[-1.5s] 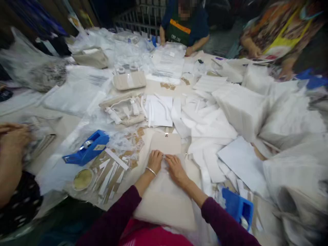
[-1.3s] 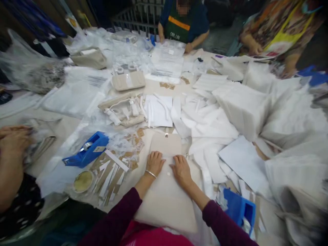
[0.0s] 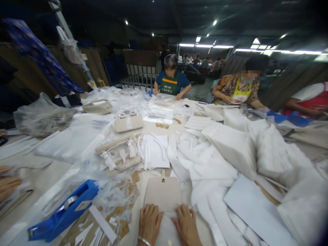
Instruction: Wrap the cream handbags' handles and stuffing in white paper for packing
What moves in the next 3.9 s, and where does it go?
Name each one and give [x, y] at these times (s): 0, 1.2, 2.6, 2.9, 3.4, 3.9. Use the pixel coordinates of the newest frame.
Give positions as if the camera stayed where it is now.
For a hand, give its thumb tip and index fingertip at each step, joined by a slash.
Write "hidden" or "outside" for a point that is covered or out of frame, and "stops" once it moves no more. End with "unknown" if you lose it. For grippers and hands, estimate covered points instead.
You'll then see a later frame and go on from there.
thin white foam sheet: [167, 232] outside outside outside [181, 241] [180, 228]
left hand: [159, 214]/[160, 212] [164, 220]/[161, 216] [162, 222]/[168, 212] [169, 234]/[172, 218] unknown
right hand: [176, 218]/[175, 214] [182, 219]/[179, 213] [174, 216]/[172, 215] [191, 214]/[188, 211] [273, 181]/[274, 181] [298, 188]/[297, 190]

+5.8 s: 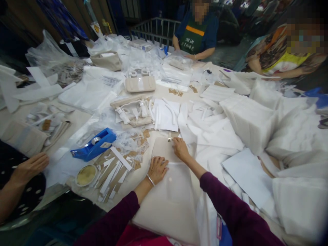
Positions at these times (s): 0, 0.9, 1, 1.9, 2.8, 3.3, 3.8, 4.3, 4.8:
cream handbag with flap and coiled straps: [167, 195] [163, 204] [162, 206] [163, 211] [165, 213] [166, 211] [163, 209] [165, 206] [176, 204]
left hand: [168, 170]/[170, 163] [166, 175]/[168, 168] [167, 175]/[169, 168] [163, 183]/[163, 169] [162, 188]/[161, 173] [161, 187]/[159, 171] [155, 187]/[152, 175] [159, 185]/[162, 180] [178, 191]/[175, 177]
right hand: [174, 148]/[172, 143] [172, 183]/[170, 180] [170, 185]/[168, 180] [172, 190]/[171, 192] [168, 192]/[171, 194] [173, 193]/[172, 195] [170, 189]/[172, 192] [173, 193]/[170, 193] [190, 214]/[188, 211]

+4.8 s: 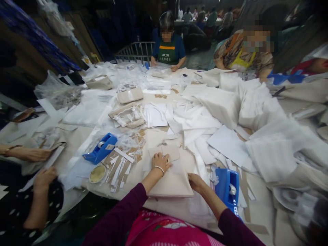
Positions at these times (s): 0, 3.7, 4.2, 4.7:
cream handbag with flap and coiled straps: [171, 172] [163, 166] stops
small brown hang tag with string: hidden [138, 140] [120, 128] [146, 135]
left hand: [171, 164]/[168, 156] [142, 141]/[138, 145] [124, 124]/[121, 127] [150, 125]/[148, 127]
right hand: [184, 178]/[182, 178] [186, 156]/[186, 153] [159, 139]/[156, 135] [145, 138]/[144, 136]

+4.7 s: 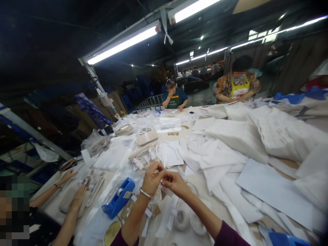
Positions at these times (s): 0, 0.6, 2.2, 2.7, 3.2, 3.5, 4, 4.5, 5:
small brown hang tag with string: [163, 182] [185, 191] [202, 190] [202, 185] [199, 178] [199, 185] [193, 183] [200, 183] [202, 190]
left hand: [165, 171]/[164, 173] [187, 172]/[183, 173] unknown
right hand: [162, 184]/[161, 182] [184, 182]/[183, 184] [198, 187]/[197, 188] [198, 184]/[197, 182] [203, 181]/[199, 173] [200, 181]/[200, 182] [197, 184]/[196, 186] [200, 190]/[196, 181] [204, 190]/[200, 190]

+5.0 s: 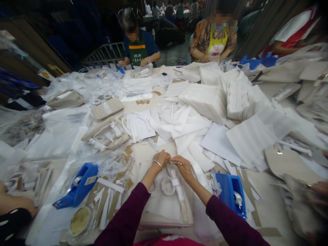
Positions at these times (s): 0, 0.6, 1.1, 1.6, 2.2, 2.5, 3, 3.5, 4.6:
cream handbag with flap and coiled straps: [167, 195] [167, 195] [167, 195] [155, 196] [151, 193] [152, 194] [150, 195] [149, 194] [161, 224]
small brown hang tag with string: [172, 163] [167, 159] [163, 156] stops
left hand: [170, 159]/[171, 162] [169, 159]/[171, 162] [139, 170]/[138, 167] [143, 177]/[141, 170] [144, 179]/[145, 166] [145, 179]/[144, 168] [148, 179]/[144, 167] [147, 174]/[140, 165] [180, 197]/[180, 201]
right hand: [175, 162]/[171, 162] [177, 156]/[175, 155] [187, 173]/[186, 167] [182, 180]/[180, 171] [174, 161]/[173, 164] [176, 163]/[175, 165] [175, 175]/[172, 172] [174, 169]/[174, 164] [188, 197]/[186, 197]

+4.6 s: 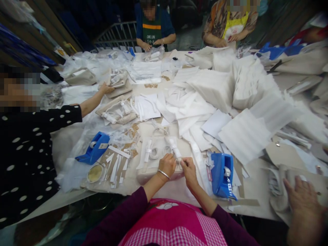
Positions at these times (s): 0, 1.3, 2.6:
left hand: [176, 161]/[175, 165] [142, 166]/[139, 164] [175, 164]/[177, 166]

